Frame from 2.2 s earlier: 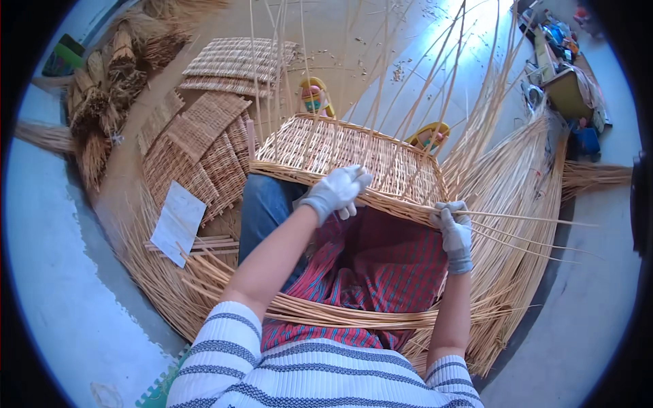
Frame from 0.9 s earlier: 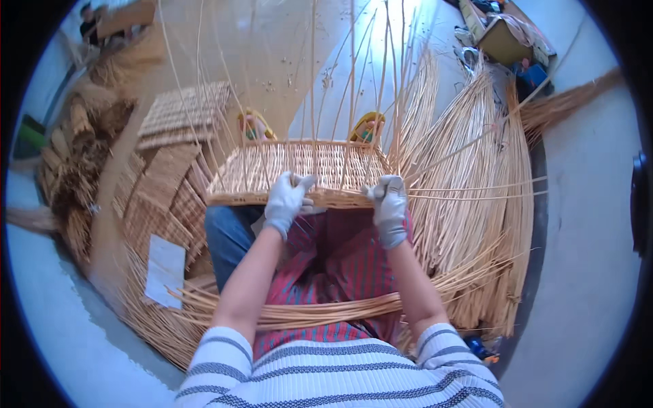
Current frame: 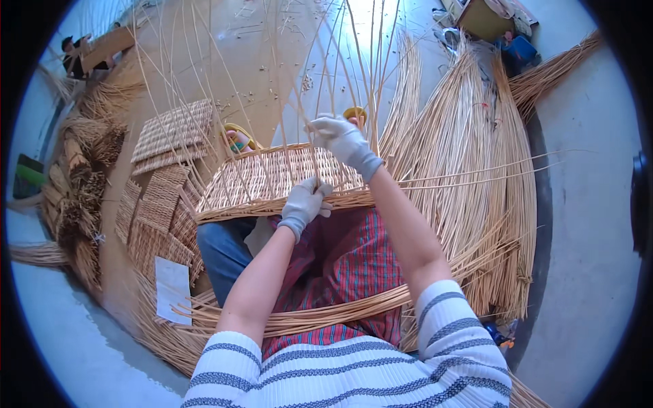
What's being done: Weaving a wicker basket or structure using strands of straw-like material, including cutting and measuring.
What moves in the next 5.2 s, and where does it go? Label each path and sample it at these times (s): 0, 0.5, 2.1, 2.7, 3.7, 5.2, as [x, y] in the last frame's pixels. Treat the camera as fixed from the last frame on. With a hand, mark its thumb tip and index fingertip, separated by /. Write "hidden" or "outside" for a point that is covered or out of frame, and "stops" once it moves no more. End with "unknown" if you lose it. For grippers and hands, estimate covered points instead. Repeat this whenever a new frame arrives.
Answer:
long wicker strand: [304, 117] [340, 80] [399, 141] [464, 150] [434, 188] hidden
left hand: [328, 186]/[327, 188] [329, 188]/[327, 192] [362, 174]/[360, 185] [369, 199]/[386, 167] [379, 186]/[375, 166] [236, 206]/[226, 198]
right hand: [312, 146]/[305, 129] [347, 124]/[353, 104] [423, 109]/[422, 104] [447, 158]/[442, 152] [371, 182]/[367, 168] [364, 190]/[386, 176]

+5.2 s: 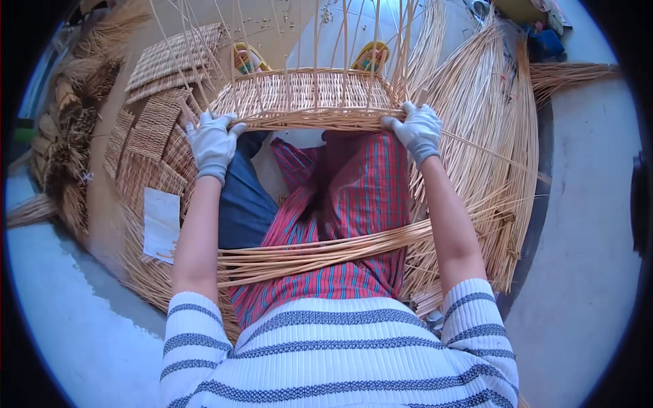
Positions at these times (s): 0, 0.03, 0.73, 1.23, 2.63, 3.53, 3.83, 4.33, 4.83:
rectangular wicker basket: [308, 99] [307, 101] [298, 109] [292, 110] [286, 108] [292, 108] [292, 107] [296, 107] [306, 105]
long wicker strand: hidden hidden hidden hidden [319, 136] [419, 93] [289, 57] [381, 110] [407, 93]
left hand: [243, 128]/[232, 120] [244, 128]/[232, 120] [263, 144]/[262, 119] [273, 133]/[277, 118] [242, 156]/[248, 162] [269, 118]/[269, 104] [287, 116]/[289, 121] [282, 105]/[276, 108] [287, 101]/[274, 108]
right hand: [381, 126]/[405, 118] [382, 125]/[405, 117] [303, 155]/[295, 144] [297, 117]/[297, 116] [357, 137]/[356, 115] [375, 101]/[377, 100] [313, 54]/[305, 30] [374, 111]/[371, 106] [364, 104]/[355, 106]

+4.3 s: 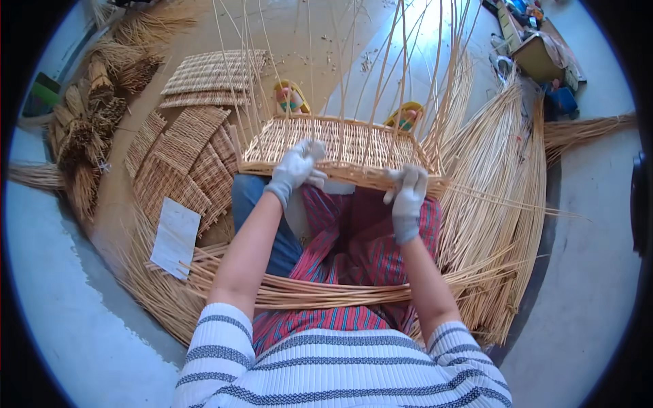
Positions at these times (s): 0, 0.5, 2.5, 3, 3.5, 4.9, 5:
rectangular wicker basket: [340, 151] [351, 152] [363, 158] [351, 154] [352, 156] [321, 152] [331, 152]
long wicker strand: [418, 168] [444, 156] [484, 198] [448, 146] [494, 201] hidden hidden
long wicker strand: hidden hidden hidden hidden hidden [383, 176] [397, 178]
left hand: [328, 147]/[319, 147] [334, 144]/[318, 148] [383, 154]/[379, 143] [407, 163]/[399, 170] [374, 194]/[385, 164] [263, 180]/[261, 177] [282, 182]/[277, 171]
right hand: [412, 168]/[409, 163] [403, 160]/[394, 161] [451, 179]/[452, 178] [460, 138]/[465, 124] [394, 179]/[408, 189] [408, 173]/[408, 171] [412, 176]/[412, 176]

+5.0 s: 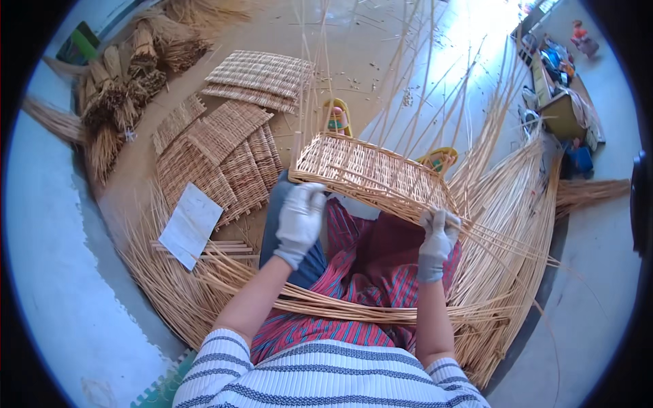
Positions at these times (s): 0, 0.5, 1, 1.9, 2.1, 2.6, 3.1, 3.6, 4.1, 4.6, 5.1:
long wicker strand: [428, 211] [434, 211] [407, 139] [419, 152] [410, 117] [479, 211] [448, 141] [451, 188] [479, 178] [502, 240] hidden
left hand: [322, 195]/[319, 184] [346, 168]/[346, 177] [348, 175]/[342, 183] [388, 187]/[383, 193] [384, 183]/[381, 190] [396, 177]/[379, 169] [420, 196]/[413, 203] [430, 193]/[419, 192] [451, 208]/[444, 213] [408, 237]/[412, 228] [307, 244]/[310, 243]
right hand: [440, 212]/[440, 211] [421, 205]/[422, 206] [408, 136]/[424, 116] [414, 166]/[424, 140] [410, 151]/[418, 122] [445, 204]/[441, 200] [445, 160]/[457, 139] [456, 217]/[462, 206] [480, 185]/[486, 183] [367, 311]/[372, 306] [363, 278]/[359, 269]

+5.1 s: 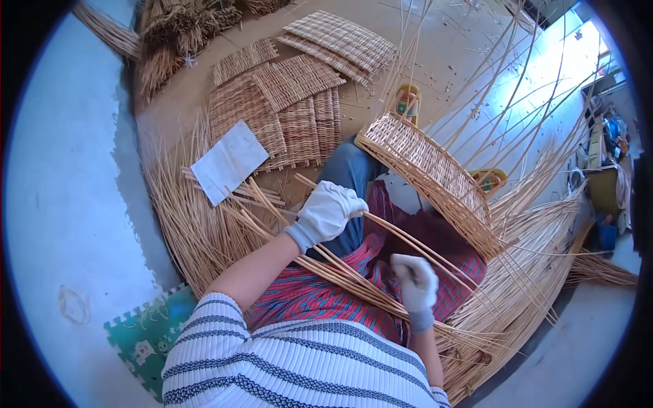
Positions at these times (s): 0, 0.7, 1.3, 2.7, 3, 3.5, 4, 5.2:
rectangular wicker basket: [428, 178] [428, 178] [432, 174] [443, 179] [433, 168] [442, 172] stops
long wicker strand: [393, 227] [405, 227] [454, 211] [432, 72] [461, 197] [494, 222] [490, 116] [522, 246]
long wicker strand: [398, 239] [375, 235] [362, 271] stops
left hand: [358, 214]/[361, 213] [352, 205]/[362, 203] [362, 142]/[372, 135] [401, 145]/[395, 149] [398, 145]/[395, 148] [397, 128]/[389, 133] [433, 167]/[422, 175] [461, 195]/[453, 175]
right hand: [400, 264]/[399, 254] [406, 242]/[410, 229] [459, 216]/[462, 217] [437, 88]/[455, 56] [465, 193]/[466, 189] [472, 199]/[473, 197] [479, 148]/[502, 127] [501, 230]/[502, 226]

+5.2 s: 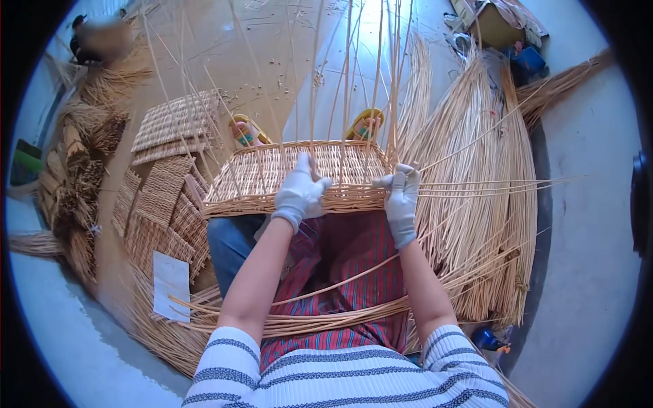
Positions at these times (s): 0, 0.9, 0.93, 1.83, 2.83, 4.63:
rectangular wicker basket: [301, 177] [321, 178] [307, 181] [281, 180] [281, 174] [288, 178]
long wicker strand: [434, 163] [464, 157] [451, 152] hidden hidden hidden
long wicker strand: [326, 289] [326, 289] [326, 289] [311, 242] [284, 317] [329, 174]
left hand: [330, 177]/[311, 167] [383, 169]/[378, 182] [380, 171]/[374, 184] [211, 233]/[207, 220] [200, 175]/[216, 196] [227, 203]/[219, 203]
right hand: [398, 169]/[397, 164] [394, 117]/[398, 98] [409, 129]/[412, 113] [272, 239]/[258, 230] [215, 275]/[213, 278] [252, 172]/[261, 144]

